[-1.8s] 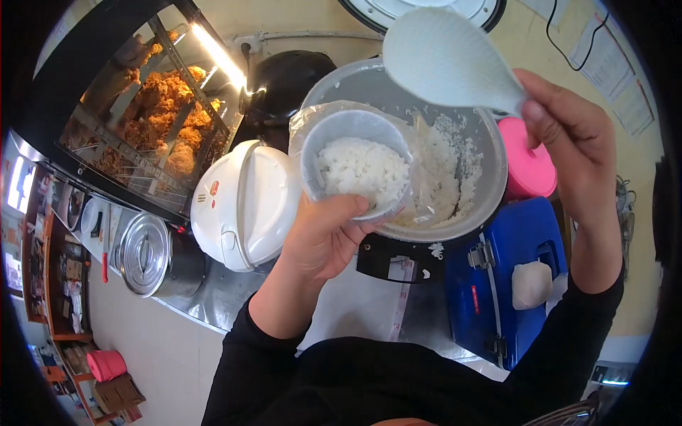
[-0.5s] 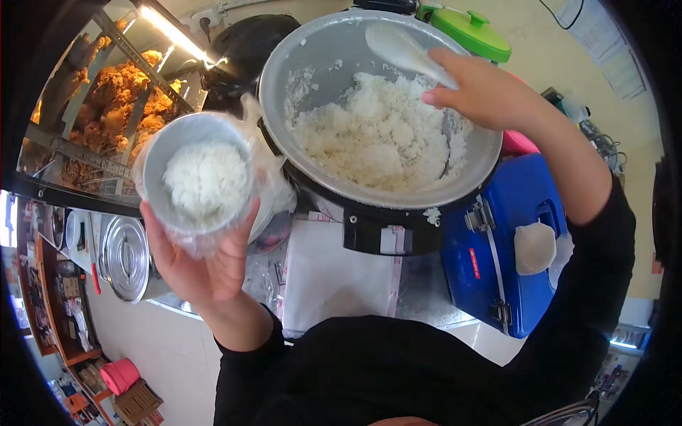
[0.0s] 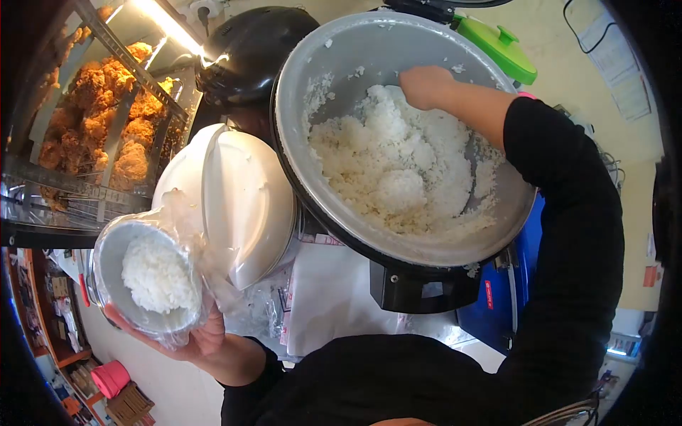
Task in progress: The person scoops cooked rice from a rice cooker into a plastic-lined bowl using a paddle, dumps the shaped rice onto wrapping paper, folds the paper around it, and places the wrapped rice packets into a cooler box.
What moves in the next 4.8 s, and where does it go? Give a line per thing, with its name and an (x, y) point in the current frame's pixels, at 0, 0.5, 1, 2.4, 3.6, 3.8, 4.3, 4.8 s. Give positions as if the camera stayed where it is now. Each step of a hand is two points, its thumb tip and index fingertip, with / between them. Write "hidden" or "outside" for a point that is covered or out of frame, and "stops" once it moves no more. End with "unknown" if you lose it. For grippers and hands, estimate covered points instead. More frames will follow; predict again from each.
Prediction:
white rice paddle: (396, 96) (378, 116) (354, 144) (496, 157) (378, 144) (371, 144) (515, 92) (531, 173)
small plastic-lined bowl: (152, 277) (152, 274) (158, 255) (446, 138) (171, 190) (173, 202) (465, 191) (498, 206)
left hand: (114, 324)/(122, 249) (127, 319)/(125, 250) (115, 306)/(132, 227) (398, 94)/(457, 92) (146, 281)/(94, 200) (104, 290)/(106, 177) (412, 180)/(448, 136) (454, 214)/(489, 133)
right hand: (420, 95)/(417, 94) (353, 120)/(347, 122) (383, 134)/(384, 139) (543, 188)/(520, 166) (356, 133)/(339, 141) (399, 124)/(383, 128) (556, 140)/(539, 97) (575, 232)/(577, 201)

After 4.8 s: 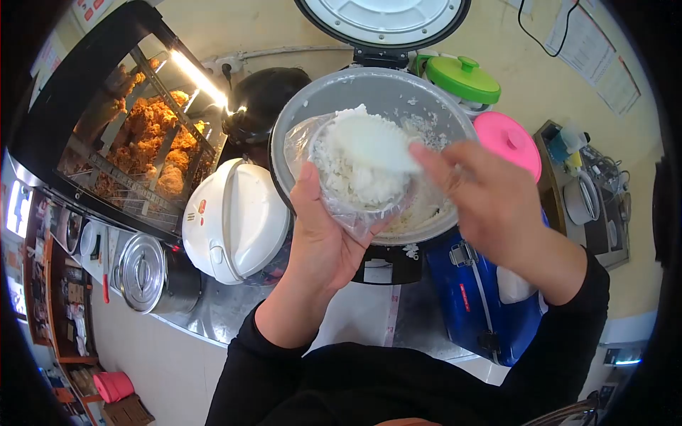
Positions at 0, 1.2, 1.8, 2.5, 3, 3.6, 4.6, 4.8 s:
white rice paddle: (379, 146) (388, 179) stops
small plastic-lined bowl: (359, 168) (299, 220) (312, 308) (327, 317) (260, 315) (245, 311) stops
white paper rice wrapper: (360, 314) (360, 314) (360, 314) (360, 314) (336, 320) (340, 309) (342, 314) (342, 315)
left hand: (294, 157)/(357, 133) (213, 228)/(295, 181) (322, 323)/(316, 301) (314, 324)/(310, 320) (242, 313)/(224, 308) (338, 342)/(350, 333) (329, 315)/(333, 296) (312, 318)/(321, 310)
right hand: (467, 188)/(416, 151) (470, 163)/(439, 147) (374, 354)/(364, 349) (345, 367)/(344, 359) (346, 361)/(344, 358) (362, 297)/(362, 292) (371, 334)/(361, 331) (377, 339)/(367, 334)

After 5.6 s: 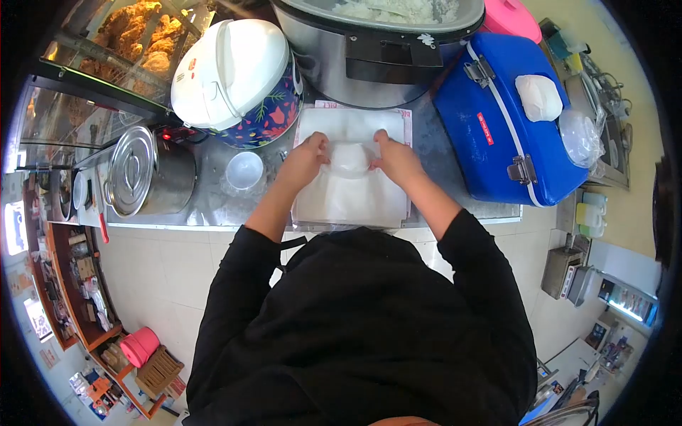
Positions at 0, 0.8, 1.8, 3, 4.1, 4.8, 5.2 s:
white rice paddle: (388, 6) (388, 6) (388, 6) (369, 2) (320, 4) (336, 42) (368, 32)
small plastic-lined bowl: (245, 170) (245, 170) (245, 170) (246, 183) (248, 179) (235, 178) (196, 102)
white paper rice wrapper: (350, 160) (350, 153) (504, 90) hidden hidden hidden (518, 45)
left hand: (326, 160)/(326, 145) (331, 143)/(341, 140) (373, 146)/(365, 82) (233, 184)/(229, 181) (217, 164)/(247, 153) (205, 161)/(234, 155) (150, 115)/(200, 87)
right hand: (375, 163)/(378, 148) (374, 161)/(366, 138) (514, 100)/(509, 56) outside outside (332, 28)/(330, 36) (369, 13)/(360, 20)

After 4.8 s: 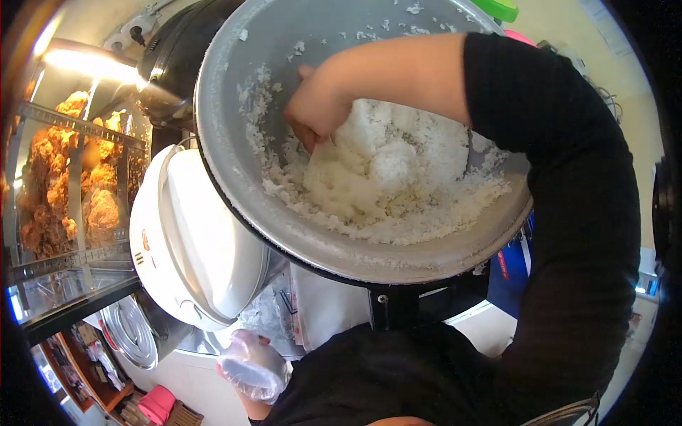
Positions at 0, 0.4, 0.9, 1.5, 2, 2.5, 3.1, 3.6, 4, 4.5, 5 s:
white rice paddle: (325, 158) (375, 160) (504, 15) (413, 53) (299, 153) (340, 123) (466, 51) (438, 154) (347, 121) (371, 143) (392, 163)
small plastic-lined bowl: (253, 370) (202, 381) (405, 120) (179, 186) (115, 284) (124, 284) (299, 192) (387, 157) (196, 190) (121, 246) (155, 239)
left hand: (214, 355)/(238, 332) (158, 390)/(183, 332) (338, 100)/(405, 62) (75, 271)/(127, 163) (96, 328)/(93, 254) (119, 333)/(74, 290) (171, 265)/(277, 158) (297, 152)/(413, 89) (77, 295)/(127, 169) (115, 327)/(63, 301) (121, 350)/(77, 265)
right hand: (319, 150)/(317, 156) (380, 140)/(363, 145) (530, 7)/outside (470, 35)/(423, 27) (313, 129)/(310, 127) (358, 163)/(355, 168) (506, 37)/(470, 23) (545, 202)/(506, 161) (387, 90)/(377, 95) (332, 149)/(336, 151) (403, 129)/(378, 144)

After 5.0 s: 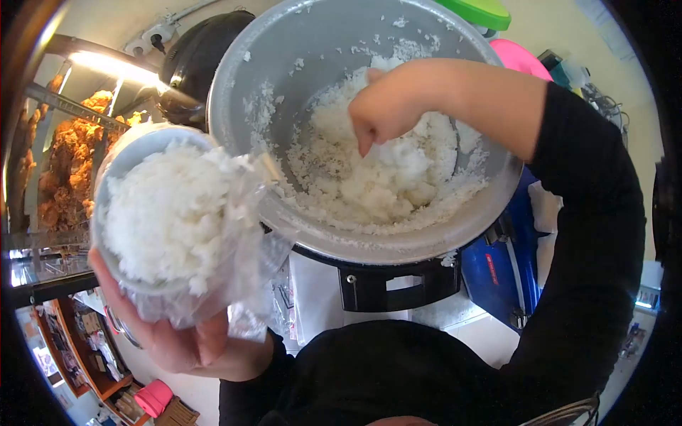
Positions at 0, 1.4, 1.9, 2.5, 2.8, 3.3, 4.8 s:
white rice paddle: (378, 165) (373, 141) hidden hidden hidden hidden hidden
small plastic-lined bowl: (168, 213) (312, 186) (255, 395) (356, 310) (355, 313) (266, 314) (249, 321)
white paper rice wrapper: (322, 296) (322, 296) (322, 296) (322, 296) (322, 296) (322, 296) (350, 305)
left hand: (127, 282)/(102, 224) (191, 179)/(279, 91) (178, 375)/(225, 313) (360, 321)/(367, 306) (358, 320)/(361, 312) (250, 311)/(239, 305) (331, 338)/(322, 326)
right hand: (386, 134)/(366, 148) (466, 165)/(377, 147) (453, 419)/outside (392, 329)/(379, 326) (381, 337)/(374, 333) (372, 342)/(364, 336) (387, 319)/(386, 312)

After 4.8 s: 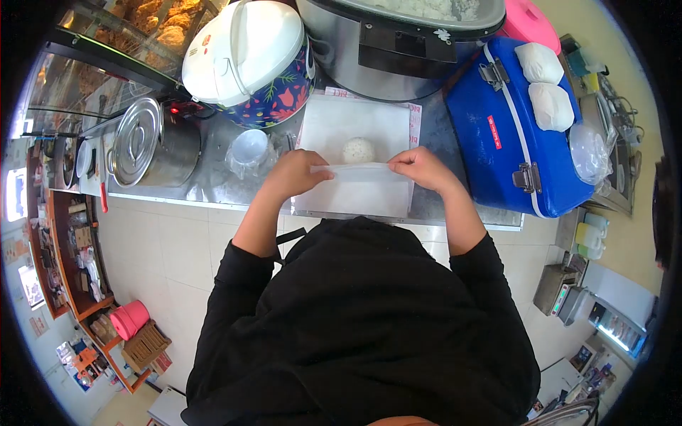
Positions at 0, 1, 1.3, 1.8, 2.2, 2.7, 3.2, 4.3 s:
white paper rice wrapper: (355, 144) (355, 146) (355, 146) (359, 146) (357, 160) (359, 162) (362, 155) (353, 150)
left hand: (329, 177)/(322, 167) (323, 156)/(318, 159) (354, 185)/(364, 178) (365, 167)/(371, 139) (356, 155)/(351, 124) (328, 166)/(338, 160) (339, 149)/(346, 133) (338, 124)/(360, 133)
right hand: (390, 168)/(389, 167) (391, 157)/(395, 159) (393, 147)/(395, 144) (381, 130)/(382, 118) (401, 165)/(389, 161) (392, 187)/(385, 177) (387, 163)/(393, 148) (375, 169)/(375, 136)

